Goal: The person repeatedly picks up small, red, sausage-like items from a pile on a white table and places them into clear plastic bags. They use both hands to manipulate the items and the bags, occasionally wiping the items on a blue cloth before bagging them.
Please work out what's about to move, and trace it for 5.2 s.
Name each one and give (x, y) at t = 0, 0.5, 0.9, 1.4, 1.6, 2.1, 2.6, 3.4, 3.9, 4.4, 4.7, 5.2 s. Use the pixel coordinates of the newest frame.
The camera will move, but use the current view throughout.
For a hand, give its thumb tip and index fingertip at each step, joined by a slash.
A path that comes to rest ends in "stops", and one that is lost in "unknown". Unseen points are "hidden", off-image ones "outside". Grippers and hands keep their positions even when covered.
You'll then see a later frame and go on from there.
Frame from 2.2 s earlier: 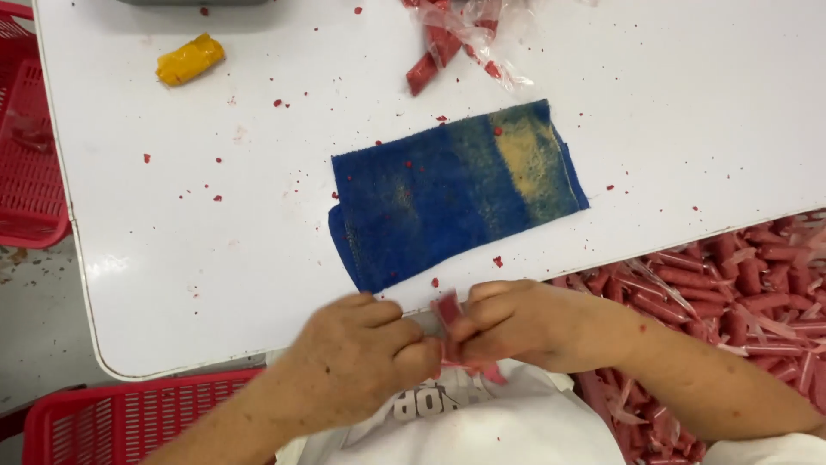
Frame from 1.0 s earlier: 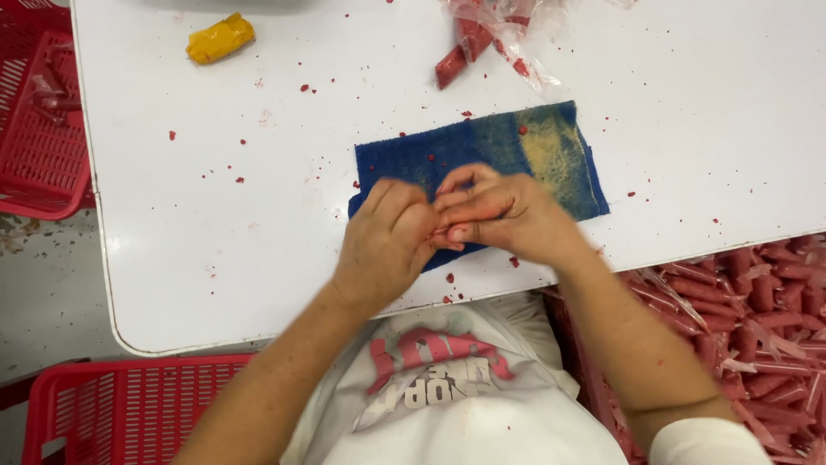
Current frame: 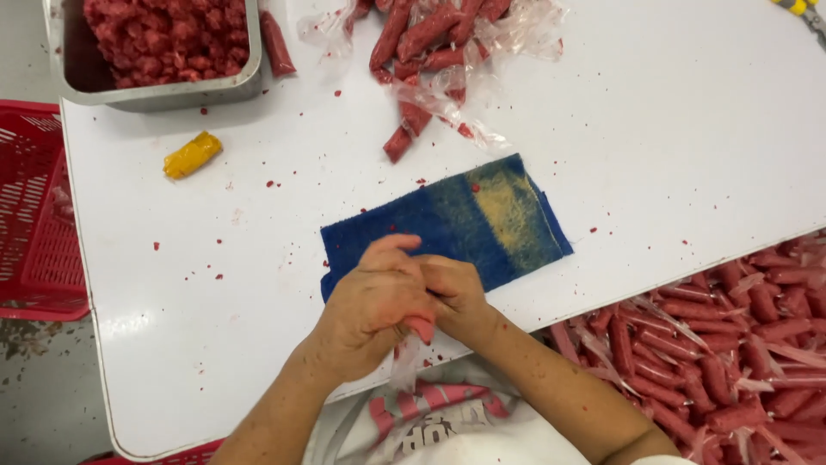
red sausage in clear plastic sleeve: (421, 316) (431, 287) hidden hidden hidden hidden hidden hidden hidden hidden hidden hidden
red sausage in clear plastic sleeve: (399, 142) (399, 142) (409, 159) (401, 288) (385, 343) (346, 339) (278, 394) (269, 352) (223, 272) (397, 286) (402, 275) (435, 394)
left hand: (431, 331)/(436, 316) (424, 220)/(414, 228) (415, 162)/(405, 168) (418, 303)/(412, 297) (408, 343)/(380, 360) (366, 349)/(356, 305) (306, 427)/(321, 346) (272, 338)/(291, 340) (167, 270)/(194, 266) (376, 361)/(404, 371) (400, 372)/(428, 391) (355, 364)/(376, 379)
right hand: (403, 296)/(405, 292) (436, 289)/(429, 287) (517, 336)/(504, 304) (491, 243)/(508, 162) (464, 343)/(386, 309) (366, 319)/(358, 330) (313, 339)/(322, 328) outside (258, 282)/(231, 295) (378, 337)/(376, 334) (404, 334)/(385, 330) (444, 399)/(443, 409)

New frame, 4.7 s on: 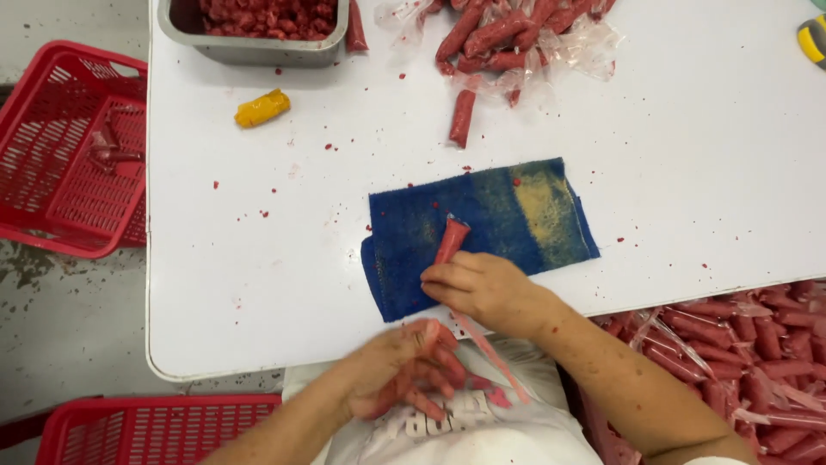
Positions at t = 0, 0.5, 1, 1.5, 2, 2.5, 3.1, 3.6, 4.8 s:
red sausage in clear plastic sleeve: (449, 245) (476, 348) (452, 288) (451, 270) (458, 275) (533, 296) hidden hidden hidden
red sausage in clear plastic sleeve: (462, 116) (462, 116) (462, 116) (462, 116) (462, 116) (462, 116) (475, 243) (472, 273) (451, 308)
left hand: (439, 331)/(458, 355) (401, 314)/(421, 329) (450, 280)/(437, 286) (463, 284)/(443, 263) (451, 264)/(451, 265) (464, 169)/(474, 171) (474, 258)/(473, 245) (495, 297)/(503, 298) (450, 305)/(435, 287)
right hand: (444, 299)/(426, 293) (484, 352)/(484, 359) (464, 291)/(458, 298) (462, 278)/(447, 263) (447, 269)/(459, 256) (539, 314)/(527, 300) (520, 198)/(493, 187) (488, 277)/(457, 273) (457, 310)/(451, 320)

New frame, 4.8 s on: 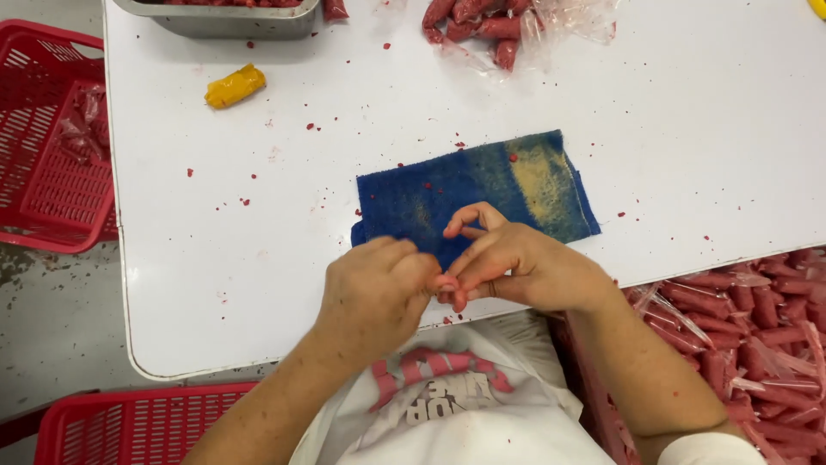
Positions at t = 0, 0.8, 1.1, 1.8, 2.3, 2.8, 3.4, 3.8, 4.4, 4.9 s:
red sausage in clear plastic sleeve: (450, 291) (451, 238) (452, 260) hidden hidden hidden hidden hidden hidden hidden
red sausage in clear plastic sleeve: (474, 8) (474, 8) (474, 8) outside (447, 235) (456, 290) (467, 354) (455, 282) (442, 256) (473, 244)
left hand: (450, 288)/(434, 270) (448, 242)/(433, 237) (418, 254)/(425, 218) outside (449, 224)/(433, 166) (362, 314)/(411, 273) (481, 355)/(457, 338) (437, 263)/(429, 289) (448, 263)/(430, 247) (453, 248)/(447, 235)
right hand: (459, 294)/(452, 304) (438, 249)/(460, 223) (442, 246)/(426, 238) (606, 319)/(573, 301) (469, 215)/(449, 231) (458, 274)/(448, 276) (506, 330)/(508, 328) (479, 278)/(467, 298) (463, 265)/(438, 247) (446, 242)/(473, 226)

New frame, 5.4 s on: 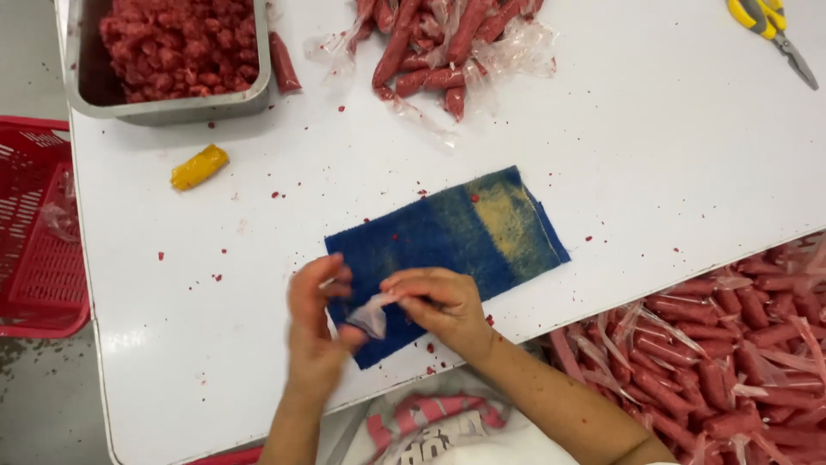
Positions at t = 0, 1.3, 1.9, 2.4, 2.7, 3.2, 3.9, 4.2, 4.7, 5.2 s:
red sausage in clear plastic sleeve: (465, 32) (448, 259) (442, 352) (449, 385) (433, 367) (436, 324) (444, 290) (486, 314) hidden hidden
red sausage in clear plastic sleeve: (447, 79) (447, 79) (447, 79) (447, 79) (447, 79) (447, 79) (447, 79) (447, 79) (471, 96) (452, 277)
left hand: (364, 320)/(354, 281) (441, 273)/(435, 238) (407, 431)/(430, 426) (426, 429)/(426, 436) (471, 384)/(465, 397) (439, 352)/(426, 313) (427, 305)/(419, 284) (471, 231)/(470, 250) (466, 119)/(459, 121) (473, 284)/(472, 248)
right hand: (399, 299)/(389, 297) (512, 193)/(483, 207) (443, 328)/(434, 339) (472, 432)/(462, 444) (470, 355)/(473, 351) (438, 332)/(428, 338) (423, 301)/(451, 275) (482, 300)/(470, 294) (554, 331)/(534, 300) (425, 308)/(408, 294)

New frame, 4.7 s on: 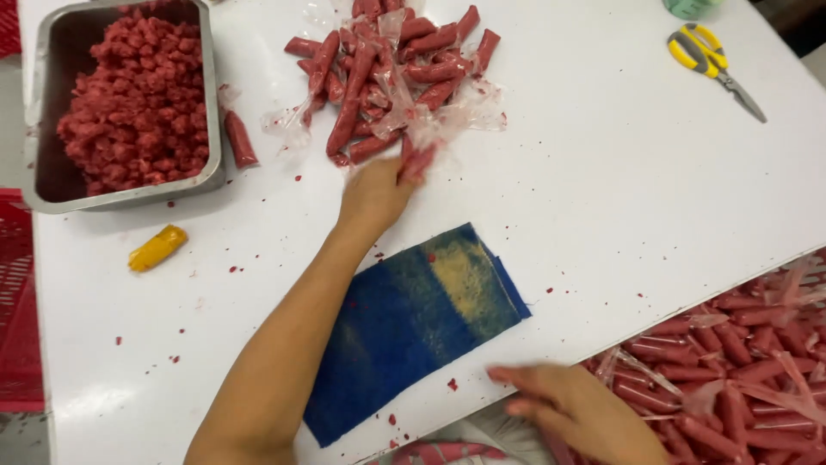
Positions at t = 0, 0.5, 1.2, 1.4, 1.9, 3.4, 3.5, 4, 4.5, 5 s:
red sausage in clear plastic sleeve: (416, 164) (384, 370) (392, 415) outside (371, 438) (398, 371) (457, 383) hidden hidden hidden
red sausage in clear plastic sleeve: (345, 124) (345, 124) (345, 124) (345, 124) (345, 124) (345, 124) (345, 124) (391, 218) (402, 403) outside
left hand: (414, 185)/(409, 186) (400, 382)/(401, 341) outside outside (369, 422)/(366, 422) (403, 344)/(407, 357) (431, 299)/(423, 327) (388, 228)/(383, 234) outside outside
right hand: (510, 403)/(493, 366) (364, 401)/(352, 381) outside outside (387, 434)/(385, 438) (407, 377)/(394, 369) (455, 371)/(439, 361) (426, 281)/(414, 249) (386, 426)/(366, 414) outside

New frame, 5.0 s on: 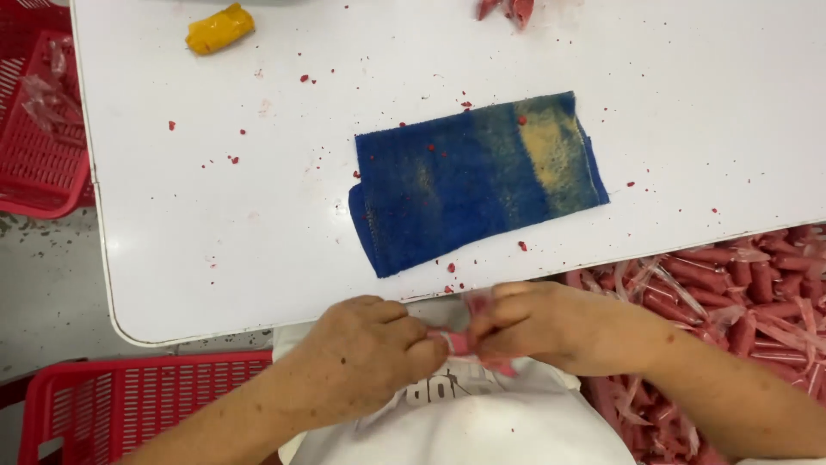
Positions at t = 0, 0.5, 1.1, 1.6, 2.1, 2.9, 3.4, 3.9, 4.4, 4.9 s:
red sausage in clear plastic sleeve: (475, 323) (441, 196) (452, 220) (477, 194) (522, 201) hidden hidden hidden hidden hidden
red sausage in clear plastic sleeve: outside outside outside outside outside (489, 159) (520, 198) (493, 257) (475, 335) (460, 251)
left hand: (438, 348)/(436, 358) (460, 252)/(467, 259) (468, 238)/(440, 218) (474, 188)/(459, 182) (524, 203)/(523, 212) (498, 148)/(501, 153) (557, 153)/(561, 161) (412, 284)/(440, 277) (458, 288)/(460, 295) (463, 224)/(452, 226)
right hand: (495, 351)/(480, 359) (473, 224)/(470, 226) (462, 224)/(446, 212) (457, 193)/(469, 178) (498, 214)/(483, 220) (577, 116)/(527, 95) (525, 198)/(488, 190) (478, 251)/(476, 268) (522, 321)/(523, 326) (474, 257)/(469, 265)

